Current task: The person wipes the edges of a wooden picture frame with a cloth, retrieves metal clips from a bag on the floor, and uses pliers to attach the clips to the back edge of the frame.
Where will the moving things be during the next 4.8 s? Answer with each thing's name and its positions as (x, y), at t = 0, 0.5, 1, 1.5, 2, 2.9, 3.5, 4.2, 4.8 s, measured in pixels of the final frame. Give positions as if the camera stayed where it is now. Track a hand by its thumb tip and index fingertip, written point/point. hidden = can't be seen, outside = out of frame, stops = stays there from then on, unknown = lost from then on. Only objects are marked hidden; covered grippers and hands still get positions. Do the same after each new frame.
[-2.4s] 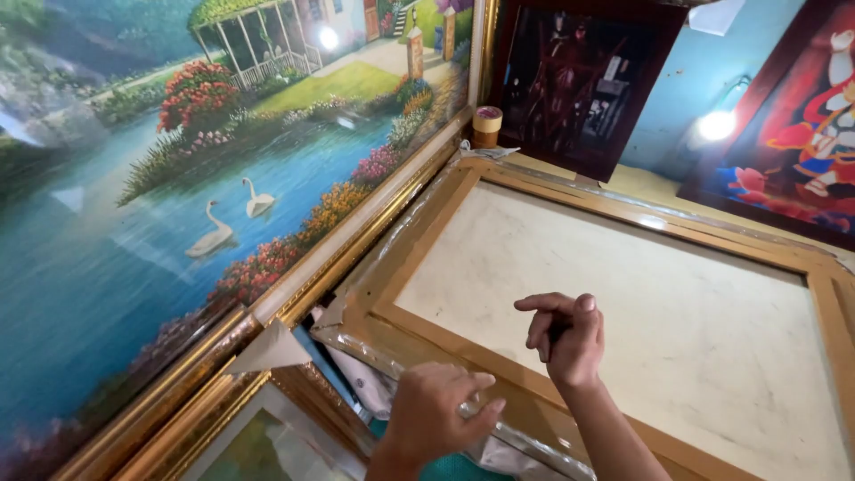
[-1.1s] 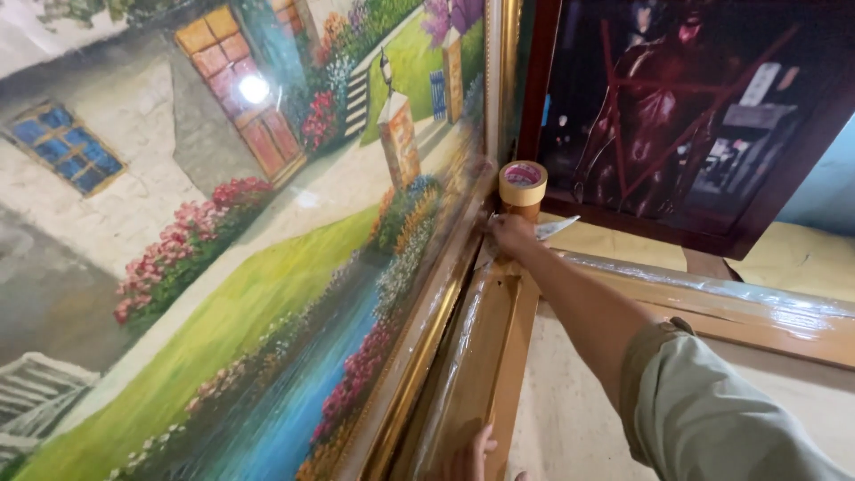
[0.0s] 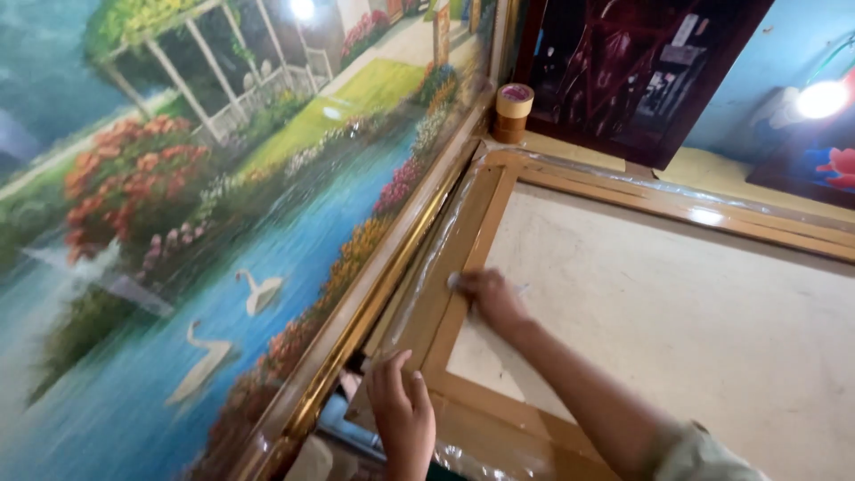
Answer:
grey wiping cloth: (462, 283) (562, 426) (486, 392) (482, 388) outside outside outside outside outside
left hand: (412, 375)/(409, 353) (445, 451)/(416, 405) (451, 455)/(420, 408) (456, 454)/(420, 405) (474, 448)/(438, 408) outside outside outside outside
right hand: (466, 290)/(450, 283) (520, 449)/(508, 431) (428, 369)/(420, 366) (418, 379)/(415, 370) outside outside outside outside outside

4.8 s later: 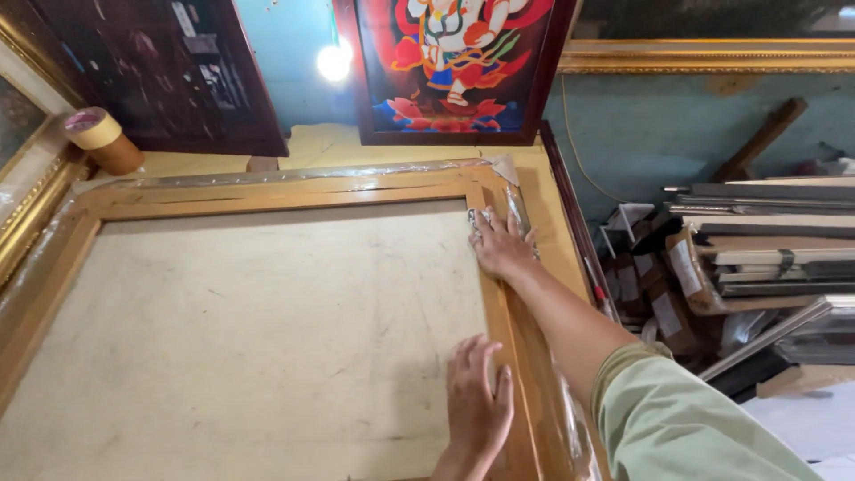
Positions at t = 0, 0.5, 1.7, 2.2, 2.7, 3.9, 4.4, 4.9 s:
grey wiping cloth: (478, 224) (523, 317) (294, 373) (444, 384) (444, 246) (140, 243) (59, 306) outside
left hand: (503, 367)/(499, 347) (519, 311)/(493, 284) outside/(210, 479) outside/(200, 457) (310, 337)/(305, 311) outside outside outside
right hand: (469, 234)/(475, 210) (536, 340)/(510, 312) (287, 392)/(290, 389) (459, 374)/(462, 359) (446, 249)/(457, 256) (83, 246)/(95, 242) (72, 321)/(69, 315) (12, 448)/outside

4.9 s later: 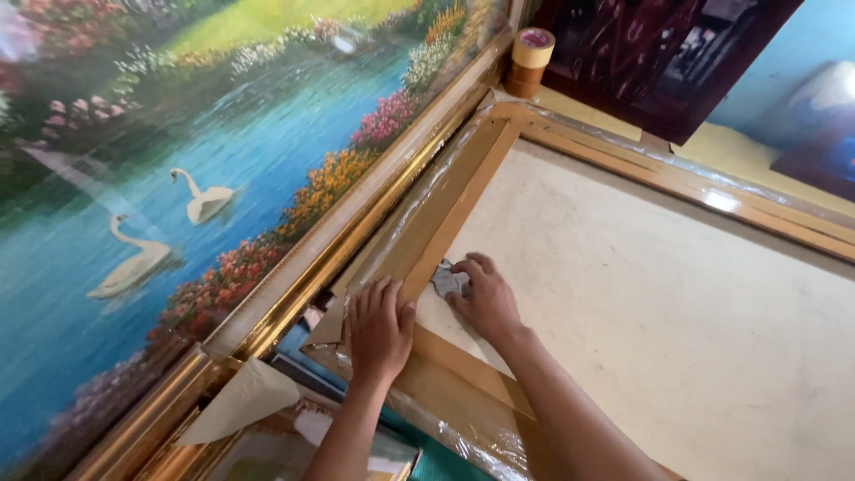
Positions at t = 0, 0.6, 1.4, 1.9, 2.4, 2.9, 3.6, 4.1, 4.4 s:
grey wiping cloth: (449, 279) (590, 400) outside outside (594, 416) outside outside outside outside
left hand: (410, 305)/(399, 284) (415, 303)/(403, 287) (434, 312)/(410, 287) (547, 369)/(535, 342) (549, 370)/(535, 345) outside/(677, 438) outside outside outside
right hand: (452, 301)/(451, 272) (603, 400)/(586, 412) outside/(782, 468) outside (575, 437)/(576, 433) outside outside outside outside

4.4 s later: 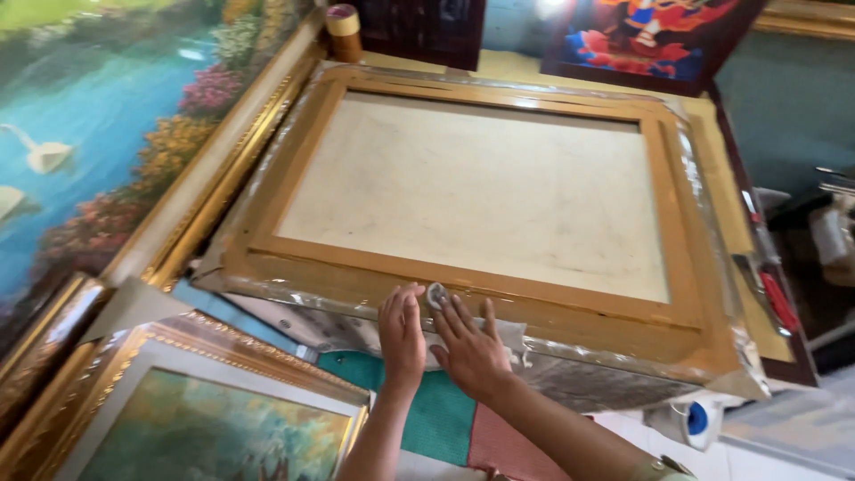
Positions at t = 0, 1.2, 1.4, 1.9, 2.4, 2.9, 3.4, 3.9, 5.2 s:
grey wiping cloth: (440, 298) (301, 167) (324, 128) (375, 108) (394, 85) (520, 135) (478, 164) (532, 323) (772, 329)
left hand: (406, 299)/(423, 289) (220, 215)/(242, 213) (267, 171)/(282, 171) (336, 133)/(322, 120) (341, 129)/(322, 111) (341, 132)/(327, 120) (412, 162)/(413, 141) (540, 281)/(516, 285) (810, 314)/(776, 312)
right hand: (431, 345)/(432, 305) (251, 178)/(266, 156) (282, 126)/(294, 111) (338, 71)/(349, 65) (356, 64)/(372, 53) (513, 112)/(516, 100) (477, 136)/(475, 123) (527, 303)/(524, 281) (852, 329)/(844, 324)

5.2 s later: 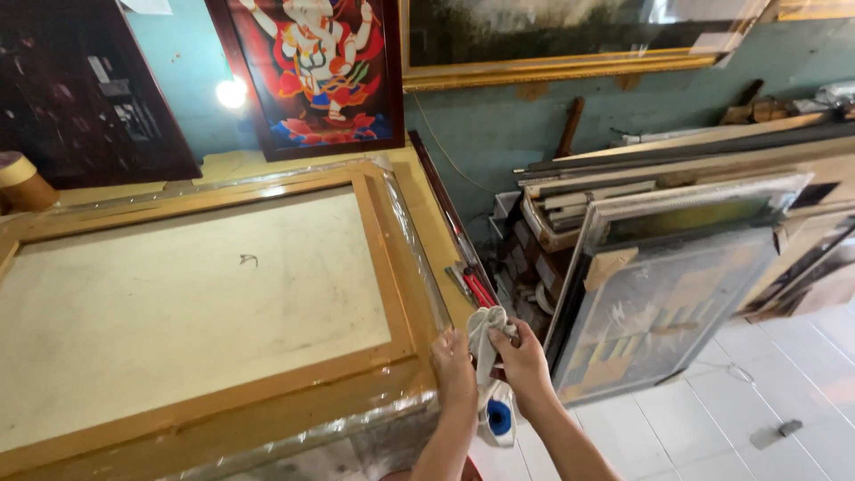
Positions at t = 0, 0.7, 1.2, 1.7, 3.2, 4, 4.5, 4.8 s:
grey wiping cloth: (488, 334) (430, 221) (430, 221) (430, 221) (430, 221) (430, 221) hidden hidden
white tote bag with red print: (494, 430) (494, 430) (494, 430) (494, 430) (494, 430) (501, 403) (485, 397) (474, 386)
blue spool of white cord: (498, 417) (498, 417) (498, 417) (498, 417) (498, 417) (529, 382) (528, 394) outside
left hand: (457, 331)/(453, 333) (446, 273)/(462, 281) (486, 332)/(500, 338) (522, 410)/(525, 408) (565, 447)/(565, 447) (528, 413)/(526, 419) (515, 416)/(503, 396) (516, 409)/(517, 400)
right hand: (492, 328)/(493, 323) (507, 223)/(502, 226) (526, 339)/(523, 348) (511, 373)/(517, 378) (591, 382)/(583, 387) (537, 385)/(530, 391) (491, 391)/(489, 392) (498, 395)/(497, 398)

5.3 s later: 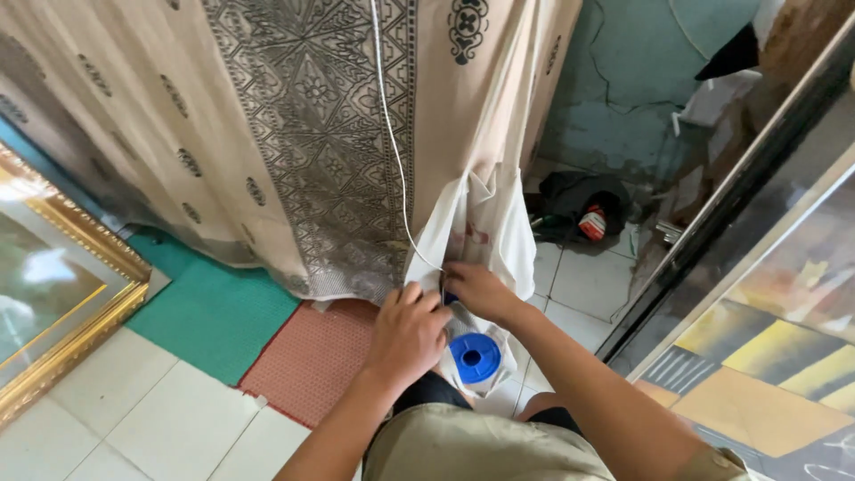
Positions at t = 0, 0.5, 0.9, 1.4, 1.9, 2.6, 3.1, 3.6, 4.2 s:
white tote bag with red print: (474, 267) (447, 279) (451, 274) (464, 276) (463, 280) (468, 279) (466, 274) (459, 268) (466, 266)
small green and white box: hidden (408, 336) (412, 331) (417, 324) (423, 318) (421, 314) (416, 315) (414, 314) hidden
bunch of small metal clips: hidden hidden hidden (466, 339) (466, 339) (459, 338) (451, 339) (445, 340) (448, 333)
left hand: (443, 329)/(444, 324) (380, 368)/(385, 362) (456, 307)/(445, 307) (435, 338)/(455, 329) (420, 350)/(436, 367) (428, 340)/(436, 356) (434, 347)/(424, 351) (434, 351)/(428, 348) (431, 335)/(443, 318)
right hand: (442, 280)/(435, 272) (439, 327)/(428, 325) (454, 351)/(447, 348) (486, 336)/(471, 319) (471, 398)/(457, 399) (476, 372)/(466, 376) (472, 339)/(464, 335) (448, 327)/(445, 310) (453, 322)/(453, 314)

